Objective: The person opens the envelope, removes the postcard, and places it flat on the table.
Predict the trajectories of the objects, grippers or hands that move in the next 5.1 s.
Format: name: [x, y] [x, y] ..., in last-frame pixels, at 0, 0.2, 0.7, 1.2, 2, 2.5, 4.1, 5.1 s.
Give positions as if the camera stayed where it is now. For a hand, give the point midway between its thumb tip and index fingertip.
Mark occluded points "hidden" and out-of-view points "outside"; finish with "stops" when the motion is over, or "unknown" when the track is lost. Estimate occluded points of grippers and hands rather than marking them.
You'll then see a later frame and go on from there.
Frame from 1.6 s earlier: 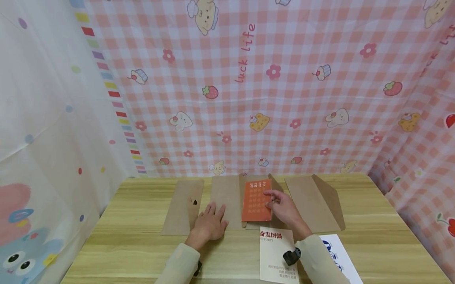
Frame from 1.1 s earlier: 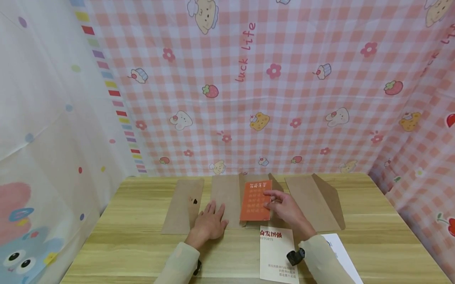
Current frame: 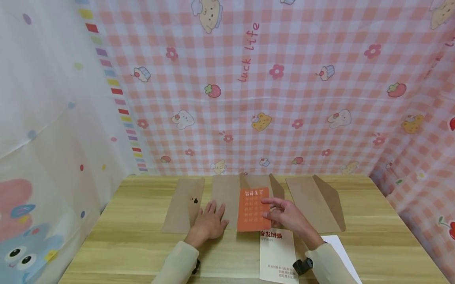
orange postcard: [255, 209] [254, 212] [253, 218] [252, 225] [249, 241] [245, 247] [242, 254] [241, 255]
right hand: [259, 205] [260, 207] [259, 210] [258, 216] [255, 232] [252, 239] [250, 247] [248, 248]

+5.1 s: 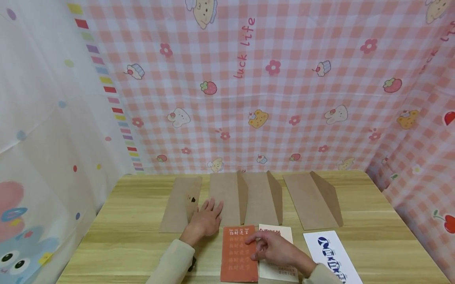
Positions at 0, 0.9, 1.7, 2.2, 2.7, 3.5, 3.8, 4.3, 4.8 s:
right hand: [247, 246] [244, 245] [246, 242] [247, 237] [242, 233] [230, 218] [225, 213] [215, 210] [209, 207]

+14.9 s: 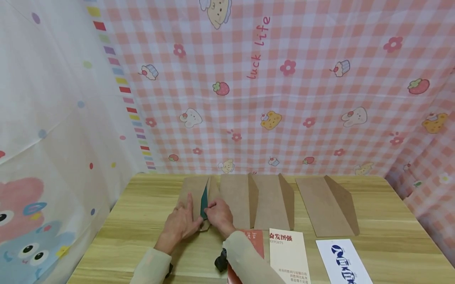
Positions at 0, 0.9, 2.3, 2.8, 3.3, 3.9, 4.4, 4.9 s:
right hand: [206, 206] [208, 203] [211, 201] stops

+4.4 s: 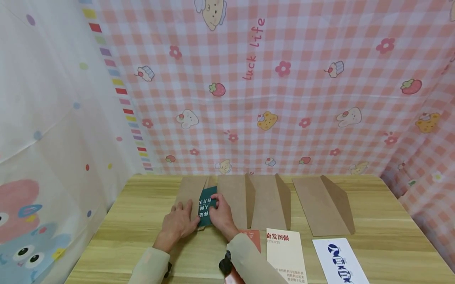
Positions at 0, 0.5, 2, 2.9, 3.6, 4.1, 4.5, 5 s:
dark teal postcard: [206, 206] [206, 206] hidden [211, 206] [212, 206] [213, 205] stops

